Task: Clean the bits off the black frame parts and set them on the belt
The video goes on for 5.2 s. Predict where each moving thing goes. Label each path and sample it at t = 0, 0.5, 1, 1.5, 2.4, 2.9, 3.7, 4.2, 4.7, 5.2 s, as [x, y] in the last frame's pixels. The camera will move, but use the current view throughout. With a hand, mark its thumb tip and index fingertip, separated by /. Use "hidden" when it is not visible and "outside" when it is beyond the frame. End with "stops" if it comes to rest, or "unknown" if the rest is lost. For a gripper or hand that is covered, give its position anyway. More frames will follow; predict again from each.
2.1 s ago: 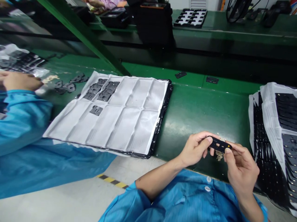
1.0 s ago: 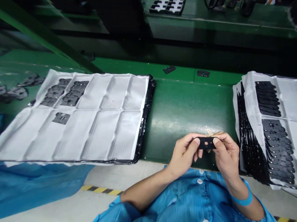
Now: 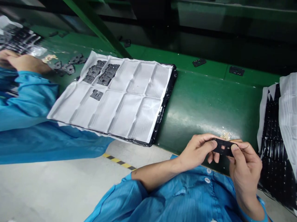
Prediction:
black plastic frame part: [224, 147] [222, 147] [225, 142] [294, 86] outside outside outside outside outside outside
left hand: [223, 142]/[229, 145] [218, 140]/[225, 147] [226, 137]/[215, 137] outside [294, 83]/[293, 87] [285, 86]/[286, 92] [285, 125]/[263, 116] outside outside [296, 93]/[296, 90]
right hand: [232, 145]/[232, 148] [231, 145]/[231, 151] [232, 142]/[229, 145] [230, 145]/[226, 147] [228, 146]/[228, 151] stops

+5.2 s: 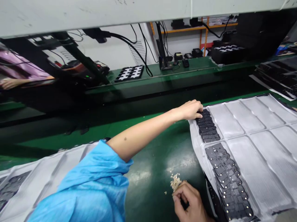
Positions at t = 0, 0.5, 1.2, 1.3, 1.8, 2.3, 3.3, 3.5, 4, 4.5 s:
black plastic frame part: [170, 115] [170, 115] [170, 115] [170, 115] [171, 117] [171, 119] [152, 211] [150, 212] [153, 215] [153, 210]
left hand: [201, 116]/[201, 113] [201, 118]/[202, 113] [210, 134]/[213, 119] [207, 126]/[209, 112] [177, 117]/[173, 112] [169, 117]/[171, 120] [162, 201]/[165, 203] [162, 204]/[164, 206] [165, 205]/[167, 208] [164, 203]/[166, 206]
right hand: [179, 198]/[176, 202] [179, 196]/[176, 202] [179, 197]/[176, 203] [179, 197]/[175, 202] [187, 196]/[174, 197] [182, 195]/[174, 197] [170, 199]/[170, 196] [169, 196]/[169, 198] [174, 194]/[171, 201] [173, 193]/[171, 199]

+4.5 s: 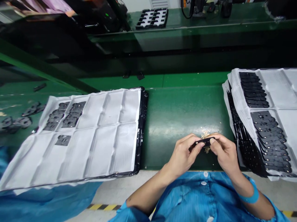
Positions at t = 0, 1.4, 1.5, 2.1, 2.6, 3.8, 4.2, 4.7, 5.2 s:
black plastic frame part: [202, 143] [203, 142] [202, 142] [199, 145] [200, 144] [200, 146] [202, 148] [201, 148] [201, 150]
left hand: [203, 143]/[203, 147] [201, 142]/[203, 146] [199, 142]/[203, 146] [195, 139]/[200, 146] [195, 148]/[201, 149] [196, 139]/[201, 140] [198, 142]/[203, 143] [196, 144]/[202, 145] [197, 149]/[204, 147]
right hand: [210, 139]/[206, 143] [208, 143]/[207, 148] [208, 143]/[208, 152] [206, 146]/[203, 154] [208, 145]/[207, 156] [207, 149]/[203, 145] [211, 145]/[207, 143] [212, 144]/[206, 143] [211, 145]/[205, 146]

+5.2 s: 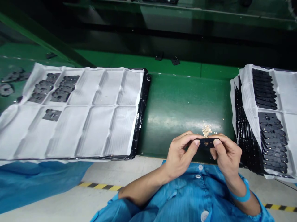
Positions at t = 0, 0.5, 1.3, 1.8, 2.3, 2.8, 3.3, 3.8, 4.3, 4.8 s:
black plastic frame part: [207, 142] [206, 145] [225, 149] [287, 172] outside outside outside [296, 105] outside outside
black plastic frame part: hidden hidden hidden hidden hidden hidden hidden hidden [271, 120] [282, 120]
left hand: [200, 141]/[206, 141] [200, 140]/[204, 142] [215, 143]/[210, 145] [265, 158]/[244, 153] outside/[270, 152] [284, 113]/[283, 120] [296, 98]/outside outside [264, 134]/[257, 120] [269, 121]/[256, 118]
right hand: [214, 139]/[207, 140] [212, 140]/[207, 142] [215, 151]/[210, 152] [258, 164]/[245, 172] outside/[284, 176] outside outside outside outside/[288, 138] [286, 132]/[275, 125]

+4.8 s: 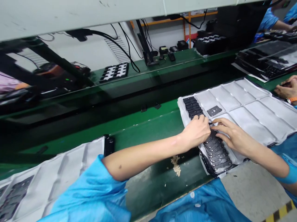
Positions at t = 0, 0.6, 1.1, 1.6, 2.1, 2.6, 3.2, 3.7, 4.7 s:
black plastic frame part: [211, 125] [217, 108] [215, 107] [214, 106] [213, 108] stops
black plastic frame part: hidden hidden hidden hidden hidden [206, 133] [214, 133] [208, 99] [212, 105]
black plastic frame part: hidden hidden hidden hidden hidden hidden [217, 136] [207, 129] [216, 112]
left hand: [206, 129]/[202, 129] [214, 106]/[210, 106] [212, 110]/[209, 106] [212, 108]/[209, 104] [212, 106]/[210, 106] [212, 121]/[208, 117] [207, 133]/[205, 139] [202, 100]/[201, 104] [208, 107]/[206, 105]
right hand: [217, 132]/[210, 130] [227, 117]/[213, 114] [226, 109]/[216, 108] [227, 109]/[216, 109] [226, 113]/[214, 112] [214, 138]/[207, 131] [213, 136]/[207, 133] [215, 128]/[207, 123] [225, 108]/[221, 109]

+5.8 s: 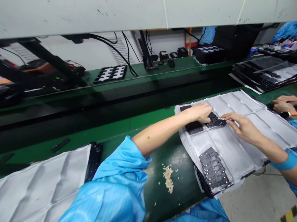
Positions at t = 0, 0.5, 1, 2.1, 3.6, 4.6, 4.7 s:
black plastic frame part: [217, 123] [211, 109] [207, 113] [206, 113] [206, 113] hidden hidden
black plastic frame part: [208, 154] [208, 154] [207, 155] [207, 104] [210, 109] [208, 131] [207, 133]
left hand: [207, 119]/[206, 117] [210, 109]/[210, 109] [205, 112]/[207, 110] [204, 103]/[204, 103] [204, 106]/[204, 111] [200, 133]/[198, 138] [200, 135]/[197, 140]
right hand: [227, 120]/[223, 122] [221, 113]/[216, 110] [210, 157]/[205, 151] [211, 105]/[213, 102] [209, 109]/[208, 109] [204, 130]/[205, 124] [202, 132]/[204, 127]

